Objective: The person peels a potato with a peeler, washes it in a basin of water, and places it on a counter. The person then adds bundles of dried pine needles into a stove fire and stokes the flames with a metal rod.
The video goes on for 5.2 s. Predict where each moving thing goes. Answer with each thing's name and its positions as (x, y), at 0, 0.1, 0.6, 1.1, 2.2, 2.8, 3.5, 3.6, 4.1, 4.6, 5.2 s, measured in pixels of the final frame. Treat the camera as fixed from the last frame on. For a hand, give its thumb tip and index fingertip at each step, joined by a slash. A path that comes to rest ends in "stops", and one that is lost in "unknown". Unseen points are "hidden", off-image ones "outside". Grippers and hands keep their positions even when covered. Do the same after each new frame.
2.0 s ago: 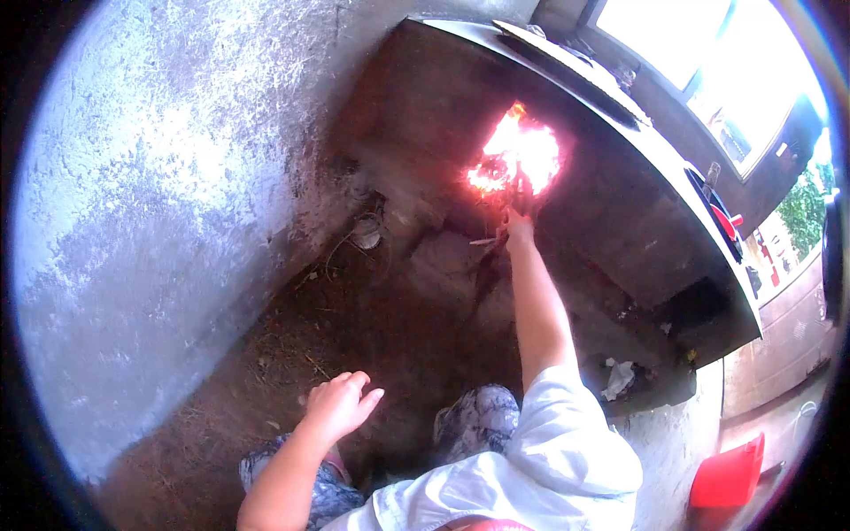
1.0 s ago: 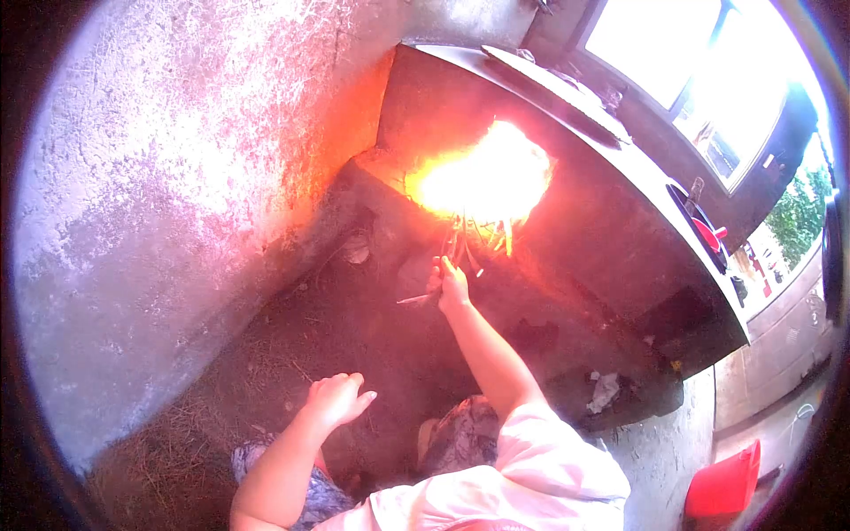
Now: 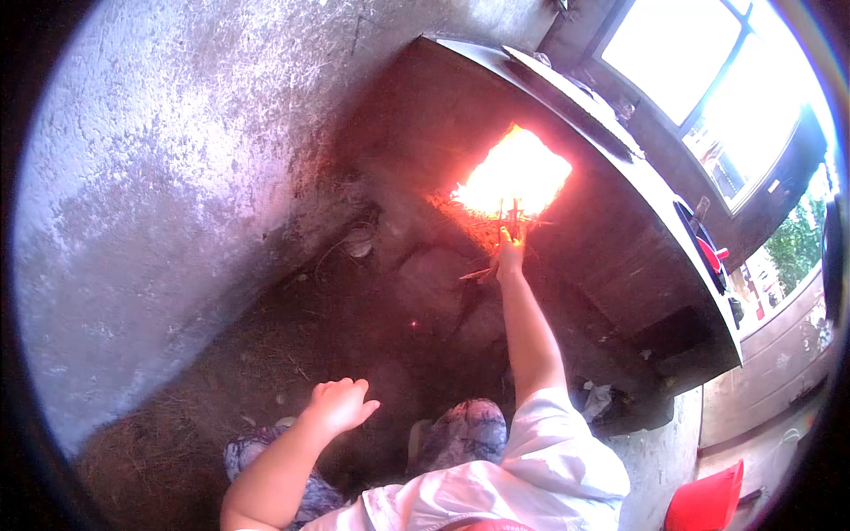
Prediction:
bunch of dry twigs: (509, 228) (501, 236) (506, 240) (518, 237) (516, 237) (508, 247) (520, 225) (515, 219) (492, 211) (500, 219) (500, 222)
right hand: (505, 229)/(502, 236) (492, 236)/(490, 245) (499, 262)/(502, 266) (515, 250)/(518, 254) (510, 255)/(515, 242) (499, 282)/(506, 270) (514, 232)/(515, 223) (514, 227)/(515, 215) (498, 207)/(503, 203) (504, 247)/(515, 255) (508, 234)/(519, 228)

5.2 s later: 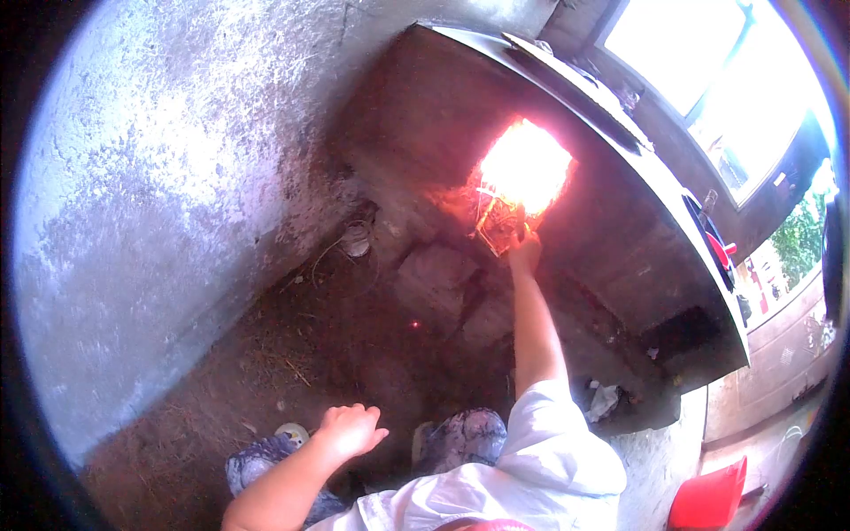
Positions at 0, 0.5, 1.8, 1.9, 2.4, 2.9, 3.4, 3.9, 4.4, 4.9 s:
bundle of dried pine needles: hidden hidden outside outside outside outside outside (250, 530) (229, 525) (212, 508)
left hand: (384, 433)/(367, 421) (383, 432)/(365, 419) outside/(200, 524) outside/(195, 526) outside/(217, 516) outside outside outside/(249, 530) (238, 529)/(213, 514) (223, 530)/(212, 523)
right hand: (513, 232)/(523, 225) (528, 246)/(537, 232) (449, 393)/(446, 385) (470, 393)/(467, 387) (457, 397)/(458, 394) (458, 391)/(461, 384) (449, 388)/(453, 381) (442, 393)/(446, 385) (442, 392)/(445, 383) (424, 384)/(424, 380)

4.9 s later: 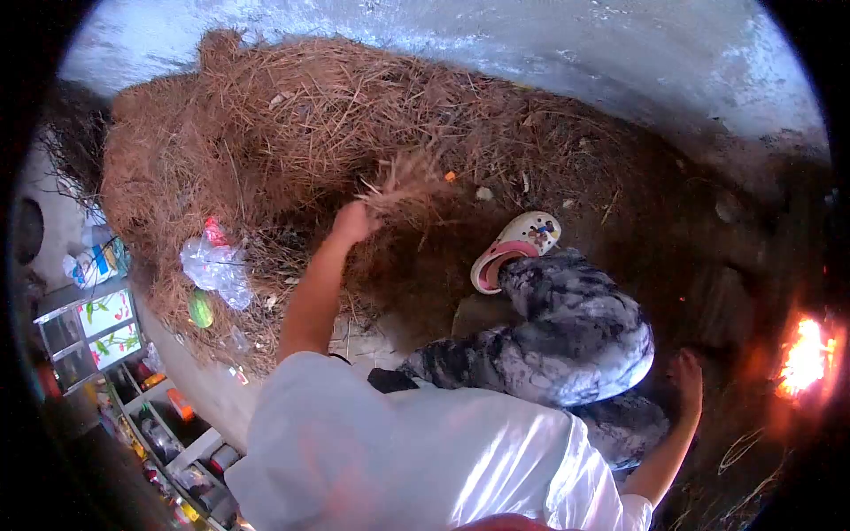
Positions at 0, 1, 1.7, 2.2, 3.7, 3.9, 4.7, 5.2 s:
bundle of dried pine needles: (396, 199) (823, 242) (779, 265) (784, 287) (791, 337) (790, 367) (809, 356) (804, 356)
long wooden stick: hidden (768, 313) (760, 396) (796, 379) hidden hidden hidden hidden
right hand: (679, 362)/(676, 356) (755, 326)/(771, 317) (758, 396)/(762, 387) (800, 368)/(799, 366) (782, 364)/(798, 358) (796, 381)/(797, 377) unknown

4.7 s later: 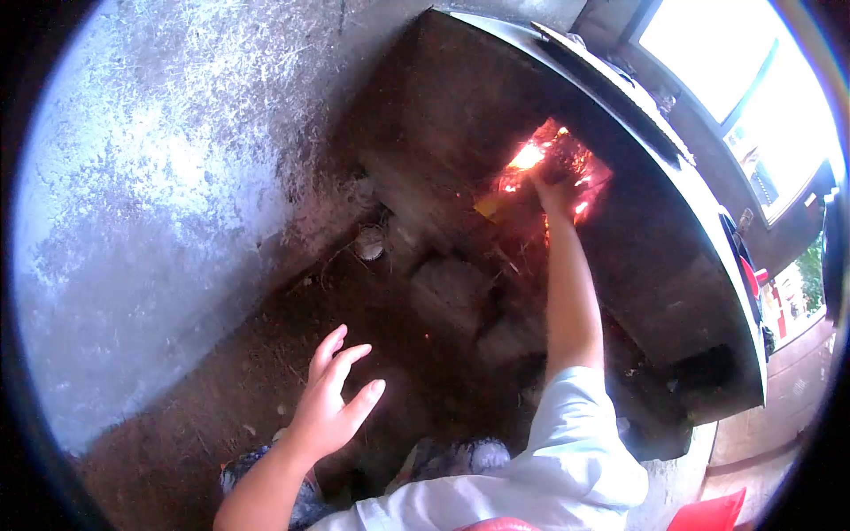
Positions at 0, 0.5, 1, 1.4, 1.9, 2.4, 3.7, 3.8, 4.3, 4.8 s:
bundle of dried pine needles: (542, 183) (534, 202) stops
left hand: (379, 389)/(365, 351) (388, 406)/(372, 370) (272, 382)/(254, 350) (277, 385)/(257, 352) (282, 385)/(264, 354) (280, 386)/(266, 354) unknown
right hand: (530, 176)/(569, 174) (488, 388)/(484, 380) (436, 456)/(437, 448) (409, 484)/(405, 474) (400, 497)/(398, 483) (398, 492)/(399, 478) (393, 489)/(392, 475) (391, 489)/(389, 476) (442, 430)/(433, 409) (453, 358)/(461, 350)

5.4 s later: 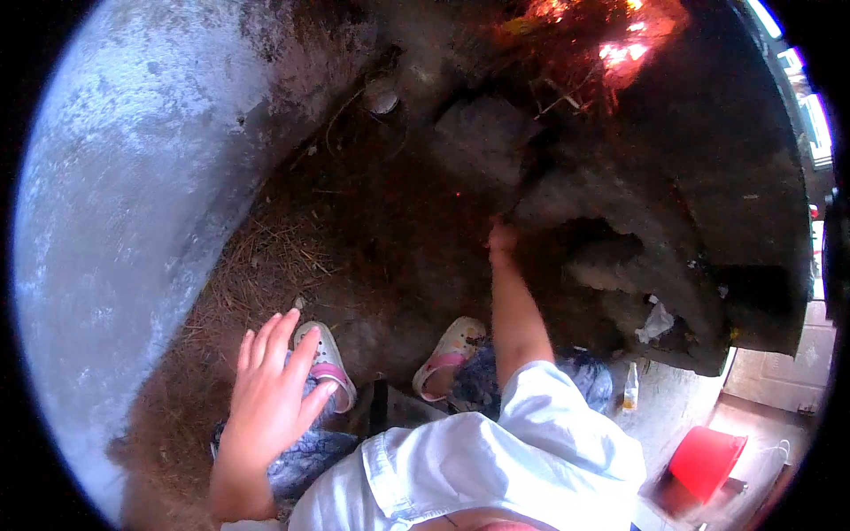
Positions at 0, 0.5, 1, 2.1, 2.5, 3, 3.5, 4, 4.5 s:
thin metal rod: (511, 210) (480, 275) (510, 379) (436, 433) (492, 377) (460, 405) (438, 369) (452, 366) (461, 393)
left hand: (326, 389)/(310, 334) (319, 380)/(299, 332) (302, 363)/(284, 326) (306, 363)/(289, 324) (304, 362)/(286, 323) (264, 348)/(247, 309) (252, 344)/(237, 309) (252, 344)/(238, 308) (240, 340)/(229, 306)
right hand: (498, 212)/(502, 214) (463, 297)/(454, 307) (479, 426)/(481, 428) (434, 454)/(434, 443) (489, 406)/(485, 381) (477, 450)/(475, 416) (455, 407)/(452, 371) (481, 403)/(476, 370) (523, 438)/(511, 412)

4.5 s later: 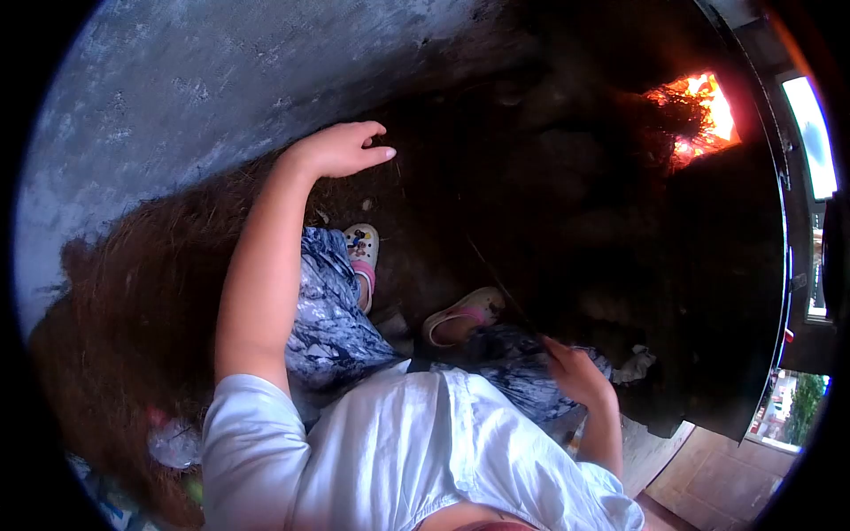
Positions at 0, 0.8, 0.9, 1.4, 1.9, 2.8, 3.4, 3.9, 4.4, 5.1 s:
thin metal rod: (515, 303) (451, 258) (488, 272) (400, 235) (480, 262) (517, 300) (498, 287) (509, 251) (560, 339) (573, 329)
left hand: (390, 153)/(380, 131) (363, 146)/(346, 134) (363, 144)/(347, 131) (363, 134)/(342, 123) (370, 130)/(351, 121) (381, 144)/(363, 128) (380, 147)/(362, 132) (387, 157)/(371, 140) (392, 159)/(376, 137) (395, 170)/(379, 146)
right hand: (553, 359)/(547, 336) (479, 280)/(470, 268) (524, 303)/(515, 291) (416, 244)/(407, 240) (503, 290)/(493, 282) (557, 365)/(546, 356) (530, 337)/(521, 330) (529, 300)/(522, 291) (577, 383)/(568, 374) (580, 371)/(579, 357)

